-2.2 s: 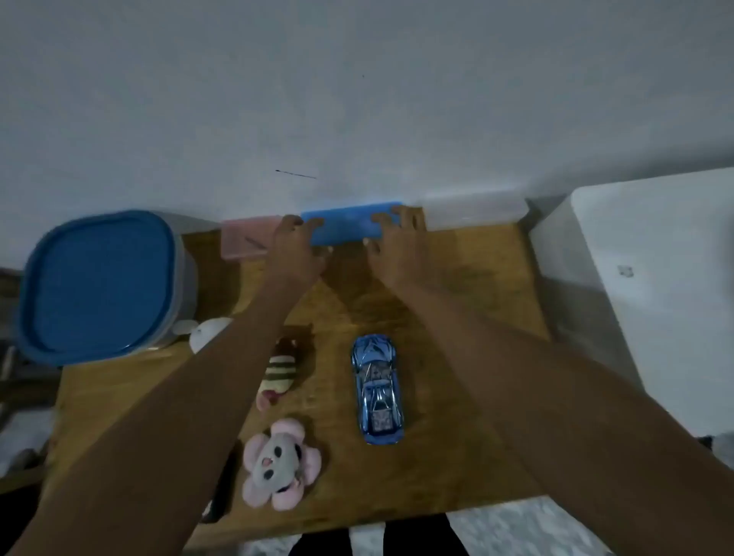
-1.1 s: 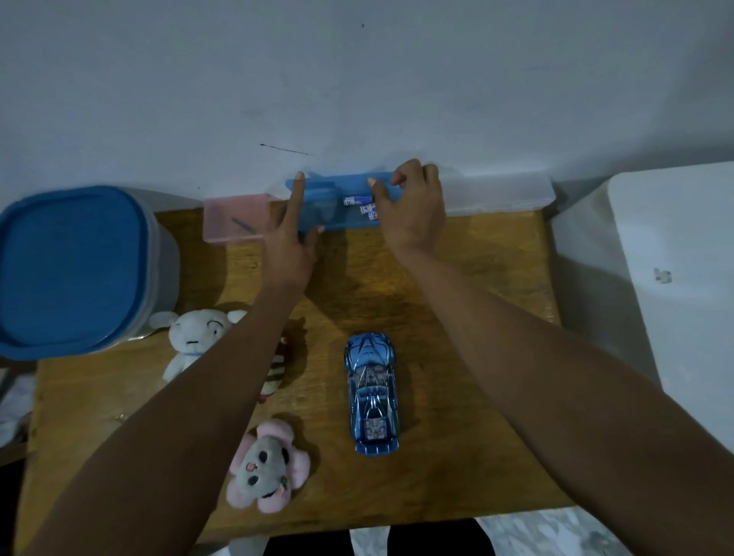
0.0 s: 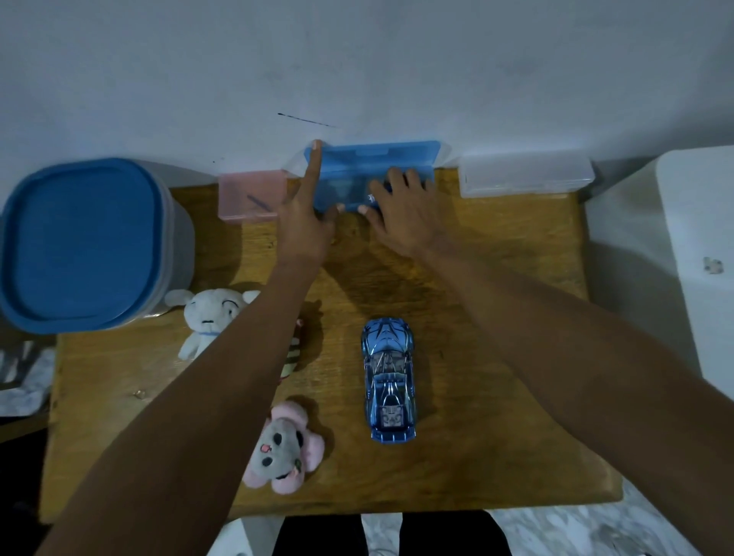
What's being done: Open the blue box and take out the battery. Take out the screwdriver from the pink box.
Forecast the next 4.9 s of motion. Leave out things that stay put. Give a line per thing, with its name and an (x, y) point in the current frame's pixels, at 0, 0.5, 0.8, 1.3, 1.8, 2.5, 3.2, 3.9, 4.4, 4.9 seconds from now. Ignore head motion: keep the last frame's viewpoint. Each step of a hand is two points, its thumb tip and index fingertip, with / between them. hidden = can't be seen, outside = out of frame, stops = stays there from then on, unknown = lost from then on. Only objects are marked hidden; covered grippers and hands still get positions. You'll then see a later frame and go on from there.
left hand: (333, 205)/(306, 143) (335, 208)/(309, 144) (336, 206)/(307, 146) (335, 205)/(309, 146) (336, 205)/(310, 145) (337, 204)/(319, 168) (336, 197)/(320, 174) (243, 222)/(229, 183) (235, 218)/(203, 169) (241, 227)/(197, 164)
right hand: (368, 205)/(383, 188) (365, 184)/(376, 184) (377, 216)/(390, 211) (378, 225)/(391, 219) (379, 225)/(390, 222) (409, 194)/(418, 174) (397, 187)/(420, 160) (269, 222)/(261, 191) (255, 187)/(259, 173) (260, 160)/(264, 152)

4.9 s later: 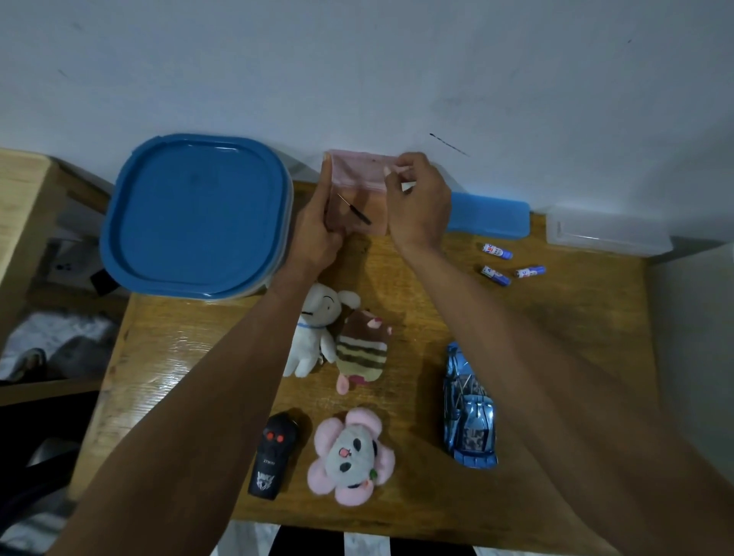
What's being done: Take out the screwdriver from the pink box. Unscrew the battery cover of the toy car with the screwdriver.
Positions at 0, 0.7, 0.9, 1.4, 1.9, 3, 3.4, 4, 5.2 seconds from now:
pink plastic box: (359, 193) (363, 190) (361, 192) (361, 200) (360, 206) (364, 212) stops
small black-handled screwdriver: (354, 210) (352, 208) (363, 181) (384, 172) (387, 197) (494, 267) (544, 351) (578, 354) (591, 371)
blue toy car: (469, 408) (469, 408) (469, 408) (469, 408) (469, 408) (469, 408) (474, 406) (471, 397) (518, 409)
left hand: (339, 228)/(320, 161) (343, 229)/(323, 164) (346, 230)/(323, 163) (350, 226)/(322, 165) (344, 227)/(331, 181) (455, 311)/(454, 278) (511, 426)/(485, 349) (500, 419)/(496, 343) (533, 436)/(531, 372)
right hand: (391, 170)/(396, 164) (361, 208)/(361, 213) (374, 189)/(374, 185) (395, 191)/(392, 173) (397, 211)/(398, 186) (502, 280)/(496, 272) (560, 387)/(554, 378) (606, 394)/(598, 384) (619, 396)/(641, 378)

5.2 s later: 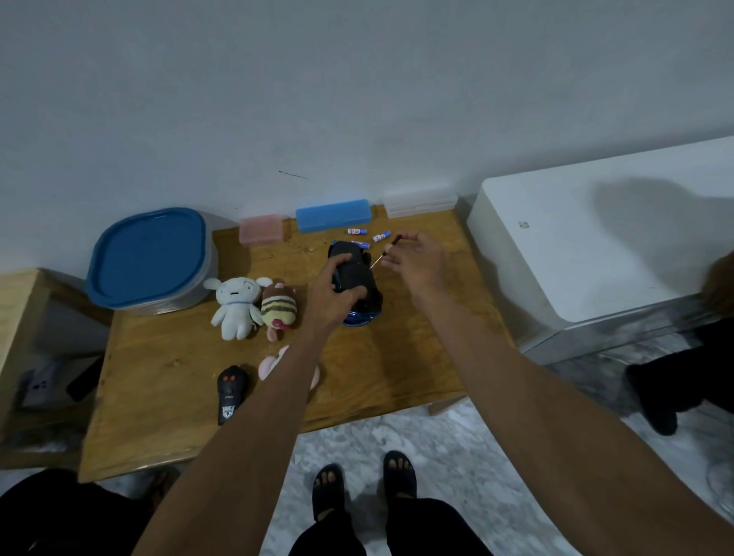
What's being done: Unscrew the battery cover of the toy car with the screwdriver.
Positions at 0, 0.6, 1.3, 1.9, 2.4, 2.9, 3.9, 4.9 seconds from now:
small black-handled screwdriver: (387, 250) (375, 248) (372, 248) (362, 242) (361, 240) (354, 233) (353, 234) (392, 242)
right hand: (388, 248)/(396, 236) (381, 242)/(389, 234) (377, 243)/(383, 233) (364, 236)/(370, 231) (360, 236)/(364, 227) (359, 229)/(364, 212) (359, 228)/(360, 217) (395, 245)/(397, 230)

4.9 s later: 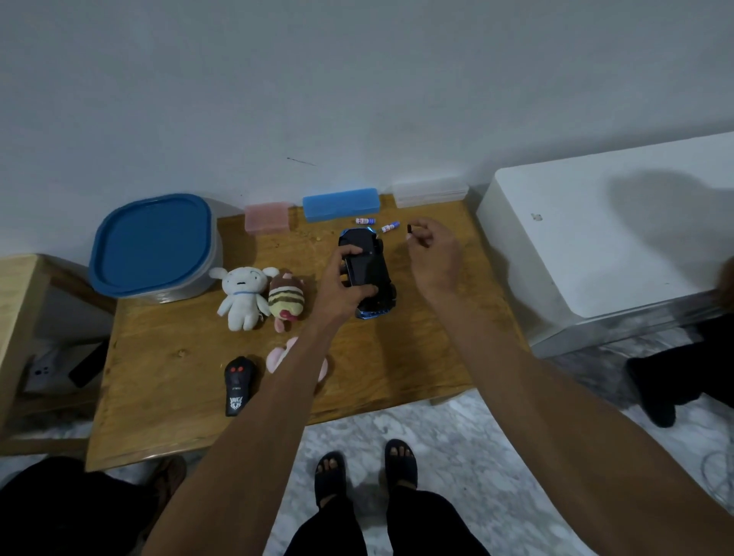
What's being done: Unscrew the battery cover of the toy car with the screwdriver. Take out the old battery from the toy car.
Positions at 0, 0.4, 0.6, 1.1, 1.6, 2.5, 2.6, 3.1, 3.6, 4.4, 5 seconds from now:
small black-handled screwdriver: (411, 233) (420, 289) (421, 297) (425, 310) hidden hidden hidden hidden hidden hidden hidden
blue toy car: (367, 272) (363, 282) (363, 285) (358, 279) (355, 281) (350, 284) (352, 283) (356, 279) (352, 278) (359, 270) (347, 272)
black battery cover: (367, 271) (367, 271) (367, 271) (367, 271) (347, 279) (396, 315) (395, 315) (388, 320) stops
left hand: (374, 292)/(361, 254) (369, 302)/(356, 267) (368, 304)/(355, 270) (366, 299)/(354, 263) (363, 303)/(351, 257) (360, 314)/(342, 259) (361, 315)/(343, 259) (369, 310)/(344, 256) (367, 310)/(341, 257) (365, 309)/(350, 249) (362, 307)/(341, 250)
right hand: (410, 235)/(412, 220) (421, 293)/(419, 288) (424, 302)/(419, 297) (388, 252)/(390, 247) (363, 264)/(358, 258) (405, 303)/(400, 301) (404, 304)/(399, 301) (365, 268)/(368, 267) (358, 260)/(362, 268) (356, 264)/(354, 266) (334, 262)/(345, 259)

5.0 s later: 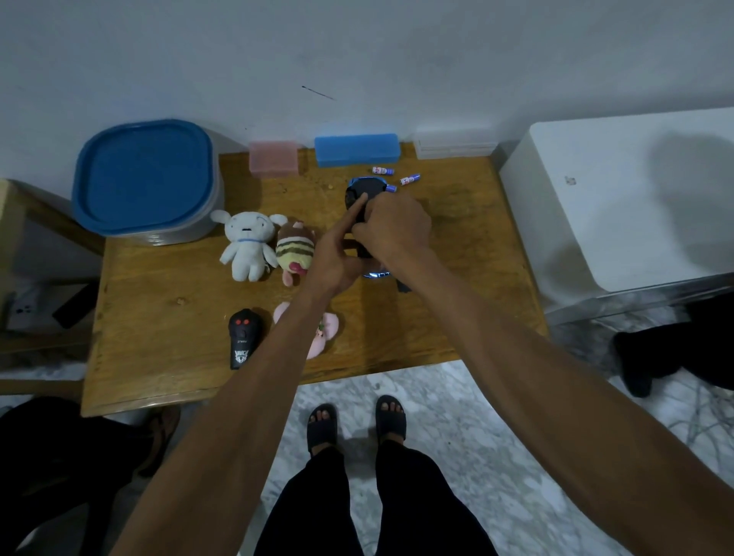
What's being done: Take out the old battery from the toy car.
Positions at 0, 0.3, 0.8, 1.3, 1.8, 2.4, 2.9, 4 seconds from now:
blue and white battery: hidden hidden hidden hidden hidden (405, 228) (408, 224) (417, 195)
blue and white battery: (383, 239) (383, 239) (383, 239) (383, 239) (383, 239) (372, 229) (373, 229) (384, 203)
left hand: (386, 266)/(364, 202) (389, 266)/(367, 202) (387, 264)/(369, 196) (383, 268)/(370, 203) (371, 263)/(355, 193) stops
right hand: (356, 214)/(368, 212) (358, 220)/(367, 222) (366, 214)/(375, 218) (369, 220)/(372, 224) (409, 181)/(396, 198) (386, 219)/(389, 221) (385, 218)/(388, 227) (400, 186)/(392, 191)

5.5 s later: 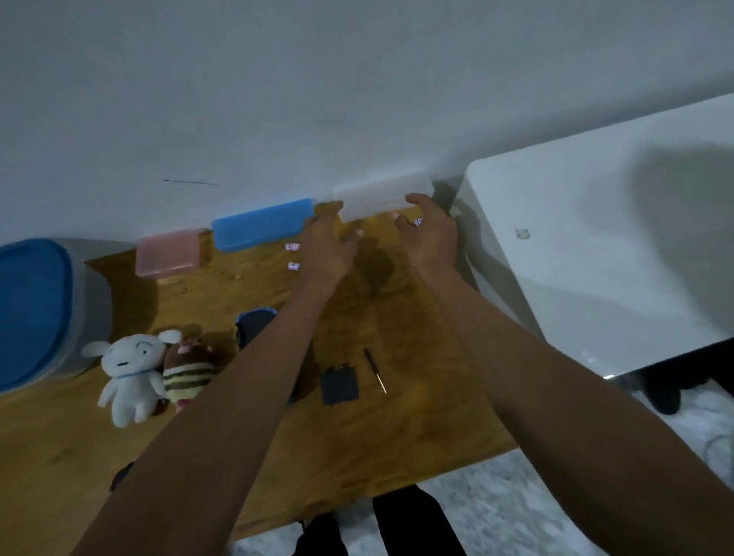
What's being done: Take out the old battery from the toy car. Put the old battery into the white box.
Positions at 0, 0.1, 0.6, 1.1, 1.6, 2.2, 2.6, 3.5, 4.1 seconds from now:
blue and white battery: (417, 222) (418, 214) (411, 207) (407, 173) (387, 194) (387, 200) (384, 208) hidden hidden
left hand: (360, 229)/(339, 203) (369, 222)/(349, 194) (357, 211)/(347, 188) (347, 217)/(330, 174) (348, 220)/(332, 174) (348, 219)/(334, 173) (347, 219)/(331, 172) (363, 212)/(348, 194) (325, 220)/(321, 207)
right hand: (397, 210)/(407, 195) (401, 206)/(409, 185) (394, 202)/(398, 180) (390, 165)/(408, 164) (368, 192)/(385, 193) (359, 198)/(383, 195) (381, 179)/(386, 160) (398, 196)/(410, 183) (382, 192)/(388, 181)

